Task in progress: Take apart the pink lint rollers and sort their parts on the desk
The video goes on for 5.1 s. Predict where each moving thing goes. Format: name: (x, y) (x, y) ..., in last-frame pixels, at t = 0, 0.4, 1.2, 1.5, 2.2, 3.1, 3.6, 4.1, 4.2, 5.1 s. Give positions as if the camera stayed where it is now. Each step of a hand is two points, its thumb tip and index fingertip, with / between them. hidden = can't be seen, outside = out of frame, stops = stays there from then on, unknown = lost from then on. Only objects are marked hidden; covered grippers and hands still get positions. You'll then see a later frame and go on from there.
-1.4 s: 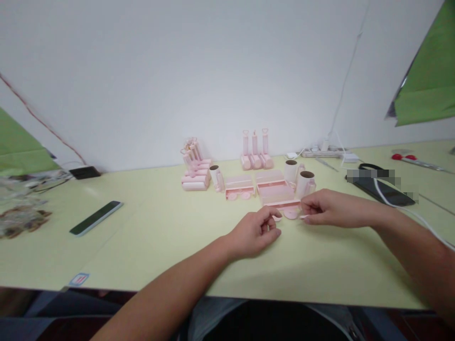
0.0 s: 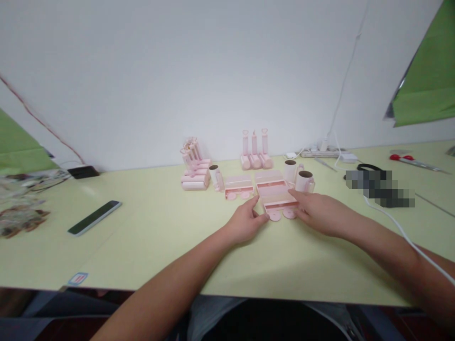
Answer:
pink roller housing with clear lid: (280, 202) (279, 202) (269, 203) (260, 206) (259, 210) (262, 210) (262, 209) (264, 207) stops
round pink end cap: (275, 215) (276, 215) (271, 218) (262, 222) stops
round pink end cap: (289, 213) (289, 213) (281, 217) (275, 221) stops
left hand: (269, 216)/(261, 195) (269, 215)/(260, 190) (264, 218)/(269, 196) (253, 211)/(260, 196) (223, 195)/(219, 199) (267, 240)/(266, 203) (258, 226)/(262, 200) (259, 226)/(260, 198) (258, 226)/(260, 198) (257, 219)/(258, 196)
right hand: (298, 209)/(291, 192) (292, 206)/(283, 189) (283, 216)/(275, 194) (281, 228)/(267, 196) (279, 228)/(264, 202) (271, 225)/(262, 201) (271, 223)/(264, 202) (302, 183)/(301, 175) (302, 183)/(300, 175) (303, 179)/(298, 168)

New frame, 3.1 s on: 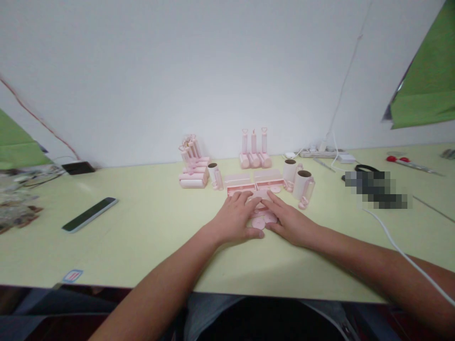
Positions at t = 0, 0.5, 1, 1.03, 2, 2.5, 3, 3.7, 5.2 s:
white lint roll with cardboard core: (302, 185) (302, 185) (300, 185) (300, 185) (295, 185) (274, 204) (248, 221) (255, 230) (262, 225)
round pink end cap: (259, 224) (259, 224) (259, 224) (259, 224) (259, 224) (259, 224) (259, 224) hidden (267, 212)
left hand: (265, 239)/(264, 202) (256, 225)/(260, 199) (257, 225)/(258, 197) (256, 225)/(258, 197) (255, 218)/(257, 195) (272, 233)/(278, 199) (255, 213)/(249, 194) (270, 237)/(265, 204) (280, 239)/(276, 206)
right hand: (269, 224)/(260, 200) (269, 222)/(262, 201) (301, 182)/(299, 174) (300, 183)/(298, 174) (301, 179)/(297, 168) (292, 191)/(295, 188) (276, 222)/(265, 209) (275, 227)/(264, 219) (275, 223)/(269, 216)

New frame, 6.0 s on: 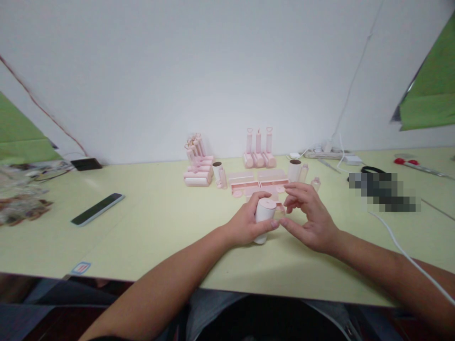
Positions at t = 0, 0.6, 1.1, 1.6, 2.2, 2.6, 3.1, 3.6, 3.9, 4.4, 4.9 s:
white lint roll with cardboard core: (264, 221) (247, 208) (250, 205) (252, 193) (264, 199) (269, 214) (272, 221) (270, 225) (270, 224) (270, 225) (268, 210)
round pink end cap: (267, 203) (244, 188) (236, 190) hidden hidden hidden (266, 241) (267, 246) (266, 244) (265, 246) (267, 231)
round pink end cap: (276, 217) (276, 217) (272, 228) (278, 204) (284, 198) (285, 200) (278, 201) (273, 204) (274, 202) (277, 202) (268, 188)
left hand: (279, 226)/(271, 198) (253, 193)/(246, 188) (243, 182)/(236, 187) (240, 179)/(237, 183) (260, 194)/(259, 192) (275, 224)/(274, 220) (282, 236)/(280, 226) (282, 239)/(282, 225) (282, 238)/(283, 224) (283, 238)/(286, 222) (274, 210)/(276, 210)
right hand: (284, 220)/(286, 192) (272, 233)/(259, 216) (272, 236)/(268, 229) (281, 213)/(278, 202) (285, 207)/(285, 196) (290, 208)/(286, 195) (287, 215)/(282, 202) (283, 220)/(275, 209) (282, 221)/(275, 204) (281, 222)/(272, 203) (273, 241)/(273, 190)

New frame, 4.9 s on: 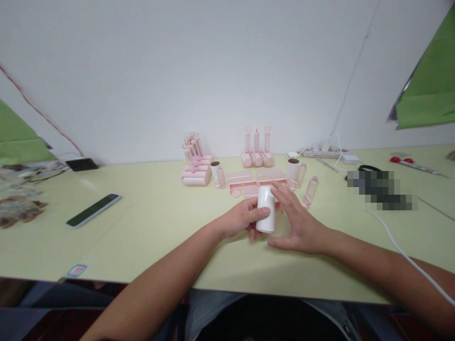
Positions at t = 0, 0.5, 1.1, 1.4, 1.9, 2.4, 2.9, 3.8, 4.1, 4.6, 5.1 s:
white lint roll with cardboard core: (266, 209) (273, 213) (269, 215) (271, 209) (276, 210) (270, 212) (256, 194) (252, 197) (254, 203) (258, 210) (261, 215)
pink roller housing with clear lid: hidden hidden hidden hidden hidden hidden (271, 203) (265, 216) (266, 223) (269, 230) (273, 233)
round pink end cap: (265, 231) (274, 236) (272, 231) (275, 222) hidden hidden hidden hidden hidden hidden hidden
round pink end cap: (267, 188) (271, 190) (265, 196) (266, 192) (285, 191) (276, 196) (254, 177) (250, 178) hidden hidden hidden
left hand: (272, 210)/(274, 210) (278, 234)/(274, 190) (276, 241)/(271, 192) (280, 232)/(270, 187) (281, 242)/(287, 198) (277, 226)/(280, 193) (261, 203)/(253, 175) (256, 200)/(250, 176) (258, 203)/(255, 182) (261, 211)/(262, 190) (264, 216)/(266, 195)
right hand: (271, 241)/(271, 190) (276, 238)/(273, 200) (279, 239)/(271, 201) (281, 226)/(274, 199) (287, 190)/(266, 210) (280, 197)/(266, 213) (280, 204)/(279, 201) (287, 215)/(284, 216) (285, 211)/(275, 209) (282, 215)/(273, 212) (279, 210)/(282, 217)

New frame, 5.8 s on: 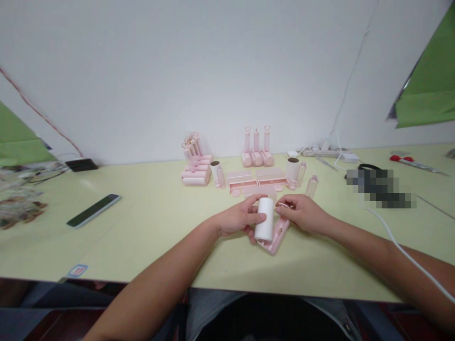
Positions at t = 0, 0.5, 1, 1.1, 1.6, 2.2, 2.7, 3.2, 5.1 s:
white lint roll with cardboard core: (264, 220) (266, 221) (264, 221) (263, 222) (262, 208) (267, 210) (263, 215) stops
pink roller housing with clear lid: (277, 236) (279, 236) (278, 235) (276, 235) (269, 223) (278, 219) (277, 216) stops
round pink end cap: hidden hidden hidden hidden (274, 200) (279, 204) (274, 216) stops
left hand: (267, 219)/(270, 200) (269, 220)/(272, 200) (266, 221)/(270, 198) (266, 221)/(269, 195) (267, 224)/(268, 189) (273, 226)/(277, 193) (280, 227)/(272, 213) (274, 227)/(264, 216) (272, 226)/(265, 212)
right hand: (277, 209)/(279, 213) (277, 208)/(281, 215) (276, 208)/(280, 216) (276, 209)/(277, 216) (277, 210)/(275, 212) (276, 204)/(271, 214) (275, 217)/(285, 223) (273, 218)/(278, 221) unknown

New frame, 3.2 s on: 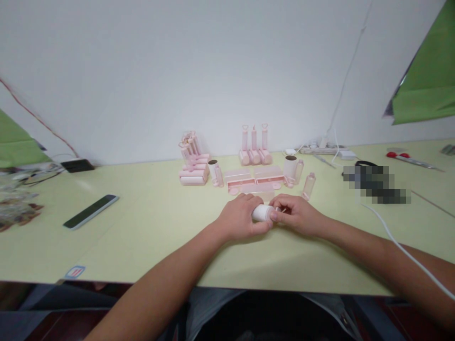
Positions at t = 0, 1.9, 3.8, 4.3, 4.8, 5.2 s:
white lint roll with cardboard core: (261, 214) (260, 211) (252, 200) (252, 200) (252, 200) (243, 195)
pink roller housing with clear lid: (275, 213) (275, 212) (268, 198) (268, 197) (268, 197) (262, 190)
round pink end cap: (271, 214) (269, 213) (260, 199) (260, 199) (259, 199) (250, 192)
translucent pink roller handle: (309, 186) hidden (266, 233) (266, 233) (266, 233) (259, 235)
left hand: (272, 225)/(262, 214) (270, 224)/(263, 210) (261, 207)/(256, 202) (262, 207)/(257, 203) (261, 207)/(256, 202) (254, 198)/(253, 191)

